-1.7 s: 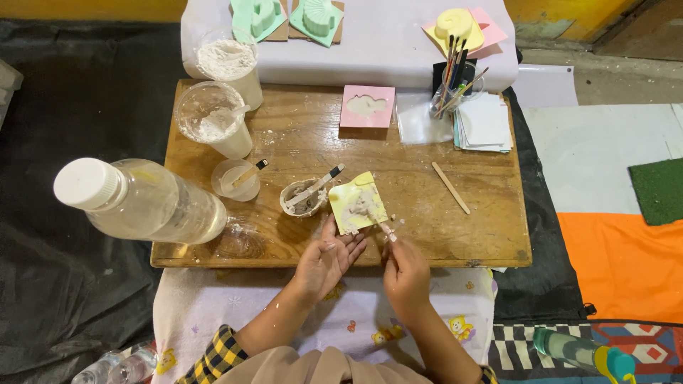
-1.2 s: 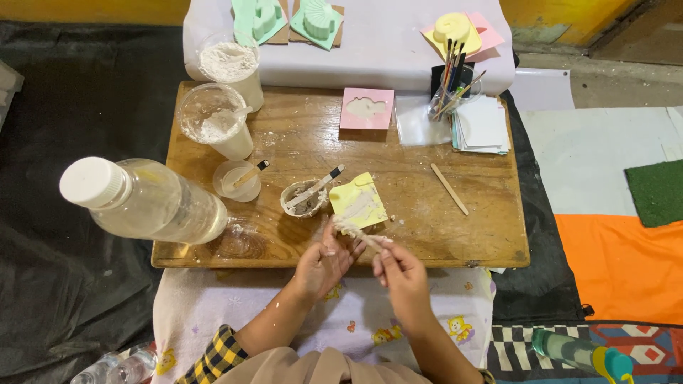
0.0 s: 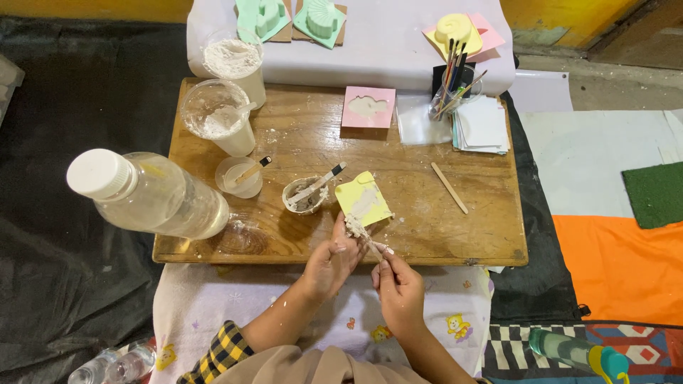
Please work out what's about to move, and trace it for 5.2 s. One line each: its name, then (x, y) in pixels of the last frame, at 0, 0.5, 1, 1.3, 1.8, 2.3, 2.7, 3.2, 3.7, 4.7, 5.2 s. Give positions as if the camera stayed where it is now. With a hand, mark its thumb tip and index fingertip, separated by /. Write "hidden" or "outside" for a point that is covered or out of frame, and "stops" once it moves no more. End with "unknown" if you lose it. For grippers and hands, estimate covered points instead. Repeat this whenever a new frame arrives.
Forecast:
plaster-coated wooden stick: (370, 242) (354, 205) (321, 202) (325, 207) (335, 215) (347, 220) (347, 200) (350, 208) (346, 217) (342, 207) (367, 205)
small plaster mixing cup: (304, 196) (304, 196) (305, 197) (307, 196) (306, 195) (308, 195) (313, 205) (316, 211) (313, 212) (302, 201) (296, 196)
black-tipped stirring stick: (317, 185) (317, 185) (326, 178) (327, 180) (324, 181) (324, 180) (325, 187) (316, 193) (314, 192) (284, 189) (279, 183)
left hand: (339, 247)/(349, 209) (318, 225)/(333, 210) (325, 218)/(279, 183) (319, 216)/(282, 183) (319, 215)/(280, 182) (320, 217)/(281, 183) (328, 221)/(294, 185) (325, 235)/(311, 184) (314, 232)/(308, 199) (318, 219)/(279, 187) (310, 214)/(266, 182)
right hand: (382, 263)/(373, 246) (372, 226)/(362, 213) (344, 225)/(334, 214) (346, 229)/(335, 216) (368, 245)/(357, 229) (376, 225)/(364, 236) (375, 209)/(357, 209) (381, 214)/(365, 211) (375, 218)/(363, 225) (371, 219)/(361, 225) (385, 215)/(373, 209)

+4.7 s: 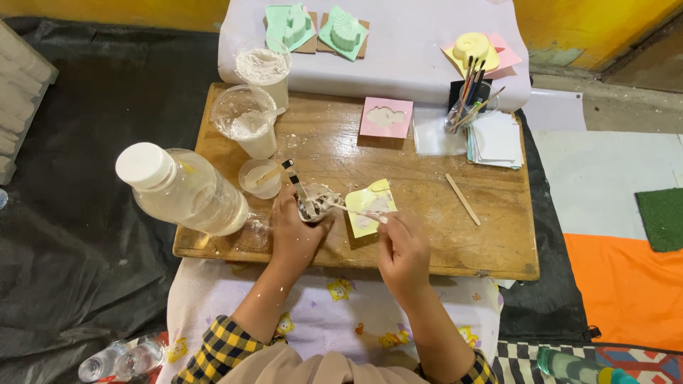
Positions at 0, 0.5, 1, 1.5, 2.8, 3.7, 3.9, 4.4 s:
plaster-coated wooden stick: (357, 211) (381, 212) (406, 200) (404, 211) (392, 220) (384, 226) (380, 235) (382, 239)
left hand: (332, 224)/(295, 191) (324, 218)/(284, 184) (370, 252)/(339, 217) (367, 239)/(347, 202) (364, 240)/(347, 202) (356, 242)/(346, 201) stops
right hand: (385, 224)/(376, 230) (398, 222)/(386, 215) (428, 219)/(417, 207) (421, 241)/(413, 234) (411, 253)/(403, 236) (408, 251)/(396, 237) (408, 259)/(392, 244) (404, 261)/(392, 248)

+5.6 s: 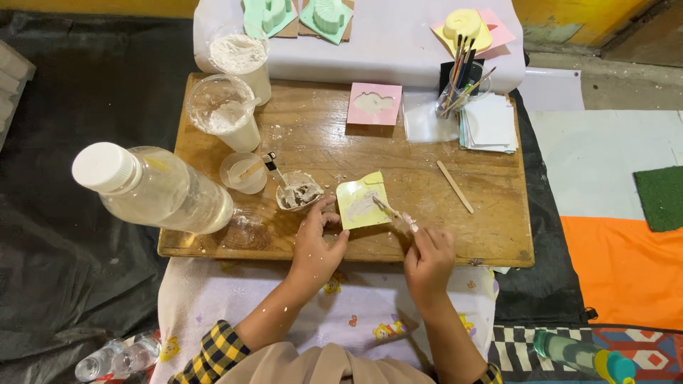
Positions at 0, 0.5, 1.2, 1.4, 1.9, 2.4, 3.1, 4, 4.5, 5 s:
plaster-coated wooden stick: (393, 213) (388, 216) (376, 209) (398, 220) (408, 207) (397, 239) (405, 226) (381, 236) (324, 205) (319, 209)
left hand: (346, 234)/(333, 198) (346, 232)/(333, 198) (346, 231)/(335, 199) (345, 231)/(334, 199) (344, 231)/(335, 200) (344, 232)/(336, 202) (345, 224)/(338, 206) (350, 225)/(341, 211) (314, 222)/(271, 200) (307, 211)/(269, 186)
right hand: (419, 239)/(409, 232) (412, 237)/(399, 226) (402, 232)/(390, 225) (413, 240)/(395, 232) (438, 229)/(421, 221) (415, 262)/(402, 248) (421, 254)/(412, 239) (394, 262)/(386, 247) (338, 231)/(332, 228) (338, 237)/(334, 228)

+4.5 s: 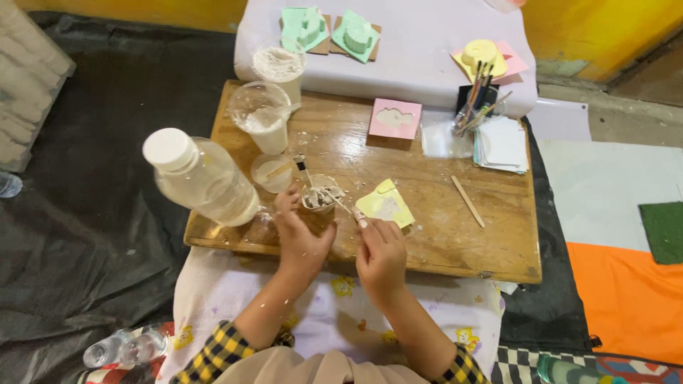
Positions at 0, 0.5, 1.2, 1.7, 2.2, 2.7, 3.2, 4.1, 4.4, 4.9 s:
plaster-coated wooden stick: (346, 208) (339, 212) (326, 195) (279, 169) stops
left hand: (335, 224)/(299, 199) (329, 213)/(297, 186) (339, 215)/(299, 189) (332, 222)/(298, 188) (326, 224)/(293, 191) (358, 247)/(349, 237) (318, 235)/(302, 230) (323, 226)/(302, 215) stops
right hand: (360, 232)/(354, 228) (358, 238)/(354, 230) (352, 216)/(348, 213) (291, 199)/(271, 166) (443, 206)/(440, 204) (416, 224)/(416, 220) (402, 190)/(403, 184) (367, 188)/(368, 188) (349, 192)/(347, 196) (337, 194)/(336, 184)

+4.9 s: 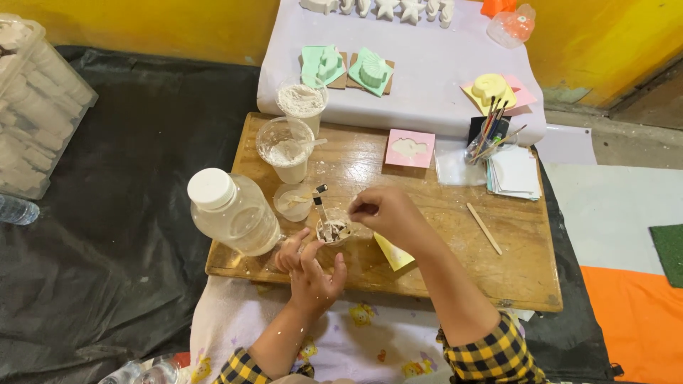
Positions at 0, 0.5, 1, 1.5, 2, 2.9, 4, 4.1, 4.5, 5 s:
yellow square silicone mold: (396, 249) (396, 249) (396, 249) (396, 249) (409, 241) (416, 241) (411, 246) (411, 242) (415, 238) (413, 244)
white paper square: (515, 171) (515, 171) (515, 171) (515, 171) (515, 171) (515, 171) (516, 166) (515, 166) (521, 168) (444, 226)
left hand: (341, 256)/(322, 244) (342, 257)/(323, 244) (339, 256)/(323, 243) (339, 259)/(324, 248) (385, 283)/(367, 249) (384, 249)/(389, 242) (382, 253)/(389, 243) (382, 251)/(389, 237) (387, 248)/(392, 231) (397, 248)/(397, 246)
right hand: (353, 224)/(352, 214) (343, 214)/(354, 231) (377, 220)/(374, 218) (354, 229)/(347, 219) (438, 240)/(431, 249) (458, 235)/(445, 243) (511, 182)/(510, 186) (508, 183)/(511, 190) (533, 181)/(530, 191) (457, 257)/(464, 260)

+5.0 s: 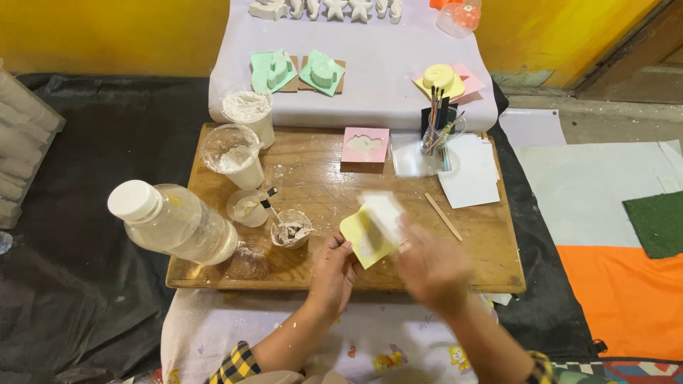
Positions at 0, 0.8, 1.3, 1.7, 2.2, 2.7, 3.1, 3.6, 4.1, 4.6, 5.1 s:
yellow square silicone mold: (366, 236) (348, 225) (362, 176) (363, 82) stops
pink square silicone mold: (365, 145) (365, 145) (365, 145) (365, 145) (365, 145) (365, 145) (365, 145) (365, 145) (355, 144) (379, 46) (394, 48)
white paper square: (384, 214) (356, 224) (384, 150) (381, 68) (379, 69) (379, 69) (379, 69) (379, 69) (379, 69) hidden hidden
white paper square: (470, 186) (470, 186) (470, 186) (470, 186) (470, 186) (460, 184) (473, 173) (356, 127) (355, 136) (380, 60) (395, 55)
left hand: (350, 241)/(351, 238) (344, 250)/(339, 257) (350, 272)/(352, 238) (357, 268)/(354, 252) (355, 265)/(355, 249) (361, 259)/(352, 259) (357, 258)/(356, 253) (351, 257)/(352, 253) (349, 257)/(353, 247) (351, 257)/(349, 248) (349, 249)/(355, 238)
right hand: (397, 243)/(405, 246) (351, 275)/(354, 255) (387, 156)/(380, 157) (387, 70)/(381, 69) (354, 94)/(358, 80) (454, 192)/(473, 160) (482, 176)/(485, 175) (369, 135)/(358, 123) (376, 151)/(362, 136) (378, 62)/(387, 54) (399, 61)/(400, 48)

